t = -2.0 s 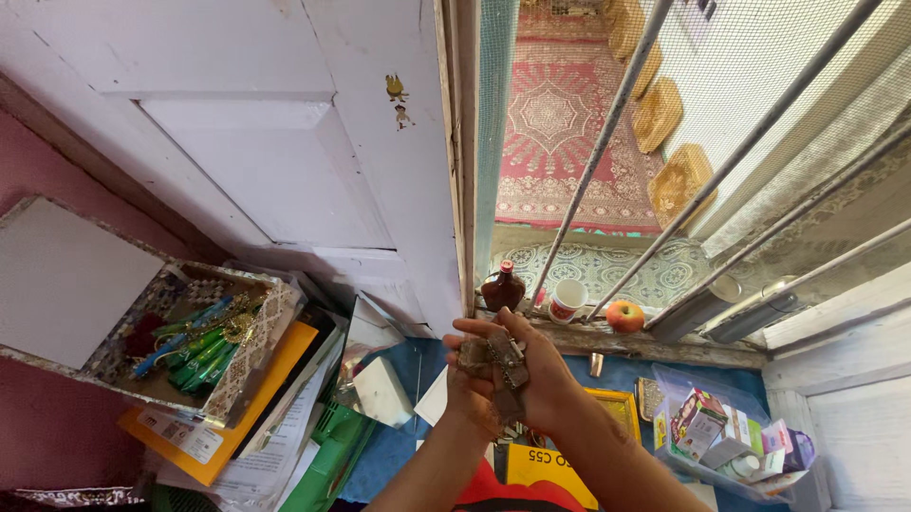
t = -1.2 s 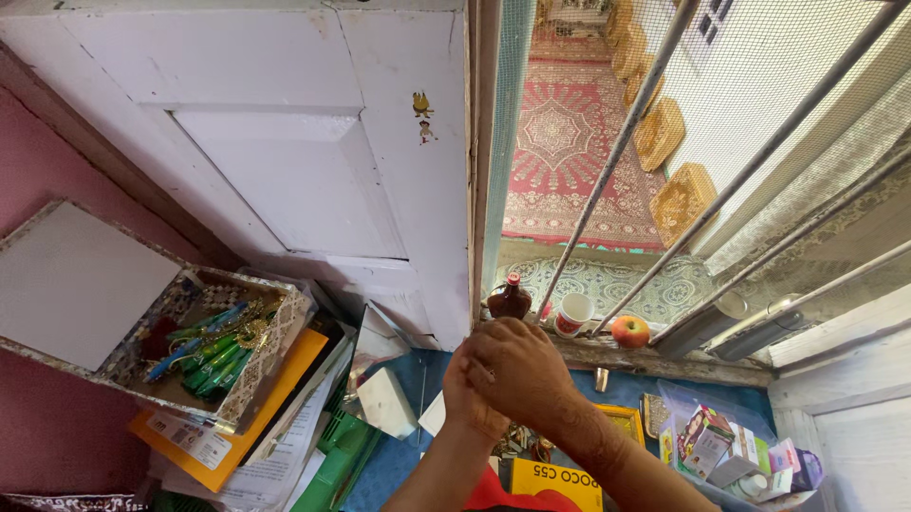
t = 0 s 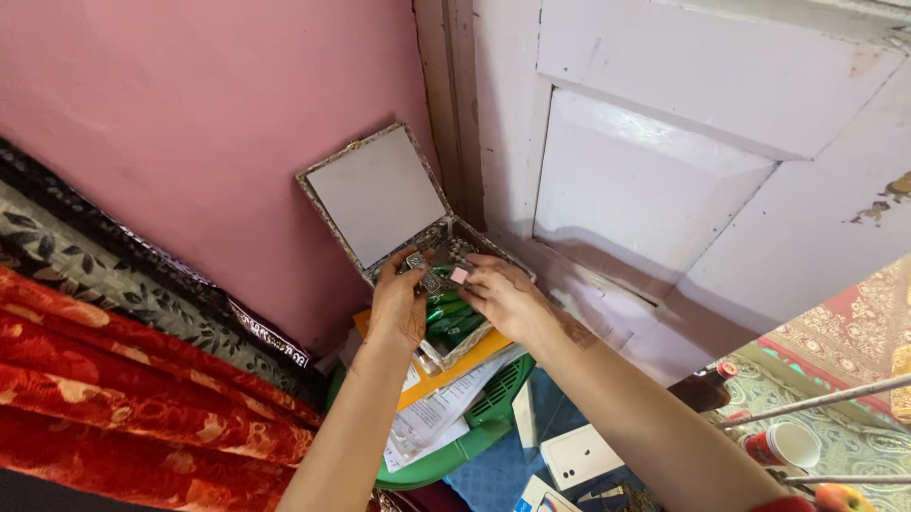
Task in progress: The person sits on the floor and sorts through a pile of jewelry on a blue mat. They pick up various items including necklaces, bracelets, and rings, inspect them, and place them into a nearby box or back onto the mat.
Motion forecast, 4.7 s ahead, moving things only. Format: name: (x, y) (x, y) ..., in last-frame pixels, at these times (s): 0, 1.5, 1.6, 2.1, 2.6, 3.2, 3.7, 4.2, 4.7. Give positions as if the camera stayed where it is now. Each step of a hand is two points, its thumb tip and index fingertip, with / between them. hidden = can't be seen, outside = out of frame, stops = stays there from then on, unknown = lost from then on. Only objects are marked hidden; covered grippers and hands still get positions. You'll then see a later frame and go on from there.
long metal link chain: hidden hidden hidden outside outside outside (779, 496) (819, 500) (858, 485)
left hand: (422, 269)/(417, 246) (612, 496)/(619, 498) (610, 507)/(615, 506) outside outside outside (786, 482)/(792, 474) outside/(785, 485) outside/(855, 500)
right hand: (474, 276)/(469, 259) outside outside outside outside outside (789, 508)/(779, 486) (856, 503)/(842, 483) outside

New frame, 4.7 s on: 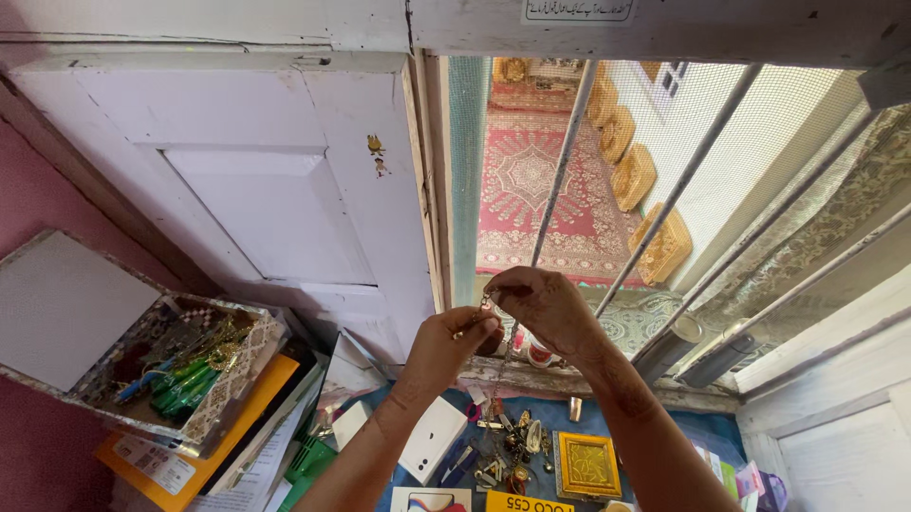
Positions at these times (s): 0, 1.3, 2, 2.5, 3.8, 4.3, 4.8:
long metal link chain: (492, 313) (490, 318) (495, 312) (496, 322) (494, 332) (496, 341) (499, 338)
left hand: (492, 326)/(496, 323) (477, 318)/(481, 314) (481, 320)/(480, 313) (485, 322)/(487, 313) (488, 323)/(484, 314) (493, 341)/(491, 324) (492, 334)/(488, 320)
right hand: (498, 294)/(493, 289) (496, 325)/(494, 316) (507, 320)/(507, 303) (504, 327)/(503, 308) (506, 328)/(510, 312) (508, 338)/(508, 330) (516, 324)/(504, 327)

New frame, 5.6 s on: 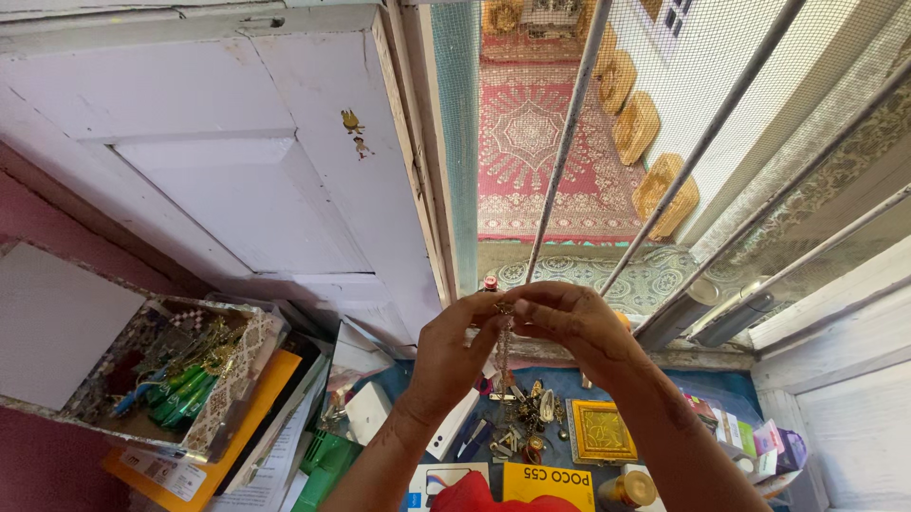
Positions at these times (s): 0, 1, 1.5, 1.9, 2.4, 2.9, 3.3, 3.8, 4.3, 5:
long metal link chain: (505, 319) (510, 322) (502, 334) (501, 345) (503, 339) (513, 352) (511, 356) (509, 356) (508, 360) (517, 352)
left hand: (503, 319)/(501, 296) (487, 315)/(480, 305) (491, 327)/(491, 322) (490, 334)/(489, 325) (492, 336)/(489, 333) (502, 341)/(508, 338) (508, 345)/(513, 345) (500, 345)/(504, 344) (496, 346)/(500, 345) (505, 364)/(501, 351)
right hand: (524, 305)/(510, 298) (533, 304)/(520, 312) (517, 328)/(512, 329) (509, 338)/(509, 335) (518, 337)/(520, 329) (523, 335)/(523, 326) (525, 342)/(520, 324) (523, 350)/(521, 338) (521, 362)/(516, 347) (539, 336)/(530, 336)

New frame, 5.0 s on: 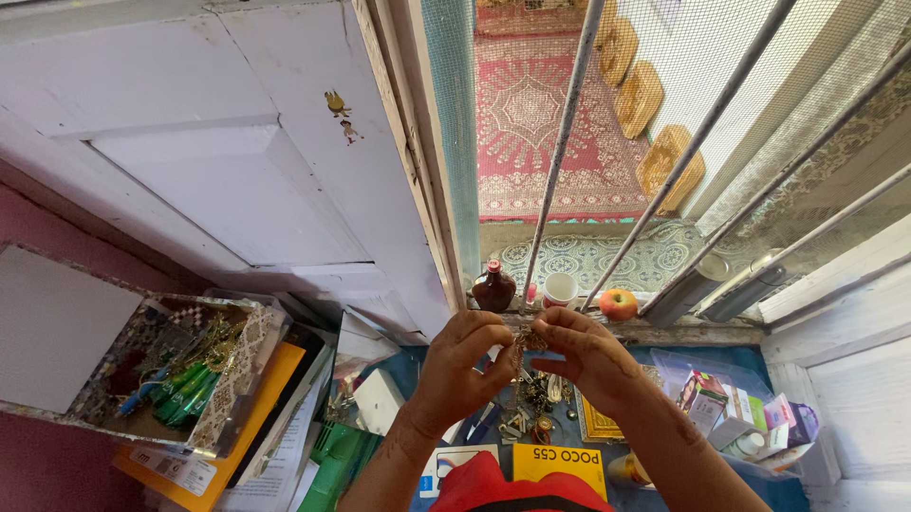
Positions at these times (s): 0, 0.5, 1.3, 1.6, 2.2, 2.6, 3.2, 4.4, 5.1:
long metal link chain: (524, 341) (523, 340) (515, 349) (511, 357) (503, 357) (509, 355) (501, 301) (568, 286) (555, 274)
left hand: (511, 354)/(507, 342) (510, 344)/(501, 331) (496, 333)/(494, 329) (505, 352)/(509, 332) (490, 335)/(498, 335) (453, 322)/(456, 313) (453, 281)/(449, 245) (386, 314)/(388, 297) (450, 320)/(452, 309)
right hand: (545, 323)/(537, 324) (540, 329)/(539, 325) (534, 347)/(531, 334) (524, 361)/(522, 349) (525, 360)/(518, 354) (573, 358)/(559, 335) (552, 353)/(555, 346) (717, 260)/(703, 259) (627, 224)/(605, 212)

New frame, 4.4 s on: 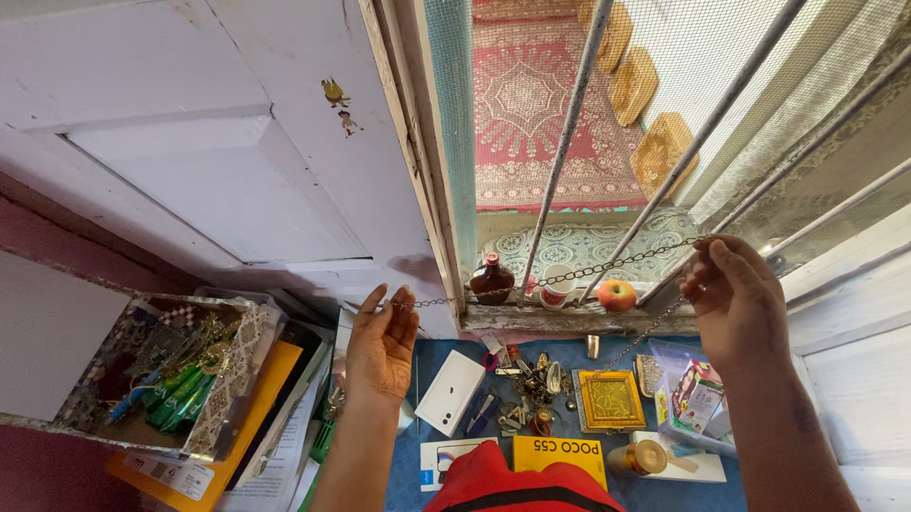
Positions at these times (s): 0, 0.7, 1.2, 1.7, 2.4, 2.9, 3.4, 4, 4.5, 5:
long metal link chain: (569, 276) (557, 264) (576, 223) (552, 275) (547, 275) (493, 218) (497, 296) (524, 268) (559, 289) hidden
left hand: (382, 307)/(384, 290) (448, 312)/(450, 301) (542, 331)/(544, 342) (528, 261)/(545, 260) (617, 156)/(625, 148) outside (343, 206)/(374, 219) (544, 348)/(513, 285) (495, 292)/(510, 287) (567, 315)/(560, 290)
right hand: (722, 247)/(708, 246) (636, 212)/(612, 200) (646, 132)/(632, 129) (626, 265)/(620, 261) (554, 349)/(482, 336) (526, 347)/(506, 363) (612, 285)/(598, 284) (572, 229)/(553, 220) (624, 237)/(604, 218) (575, 285)/(545, 277)

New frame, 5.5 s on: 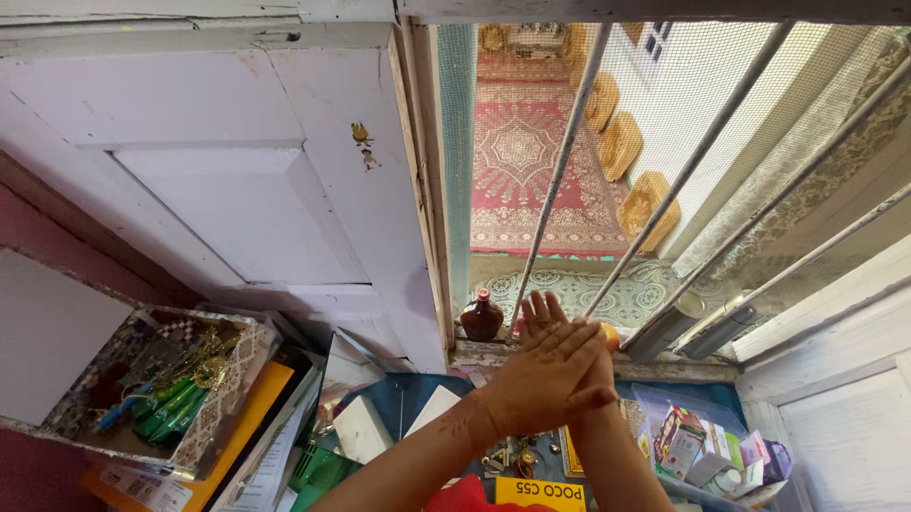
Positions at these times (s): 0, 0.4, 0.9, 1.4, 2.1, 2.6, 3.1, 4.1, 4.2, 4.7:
long metal link chain: hidden hidden (547, 336) (524, 342) (496, 350) (486, 352) (482, 355) (484, 357) (485, 360) hidden
left hand: (608, 393)/(599, 333) (602, 379)/(585, 320) (501, 336)/(533, 323) (555, 319)/(530, 290) (476, 322)/(502, 318) (470, 322)/(494, 323) (466, 326)/(487, 327) (468, 328)/(491, 331) (469, 329)/(495, 329) (540, 349)/(544, 321)
right hand: (603, 318)/(550, 287) (594, 319)/(543, 288) (559, 304)/(541, 297) (562, 319)/(535, 295) (567, 279)/(556, 250) (497, 79)/(538, 36) (508, 26)/outside outside/(787, 178) (822, 305)/(707, 203) (543, 321)/(506, 310)

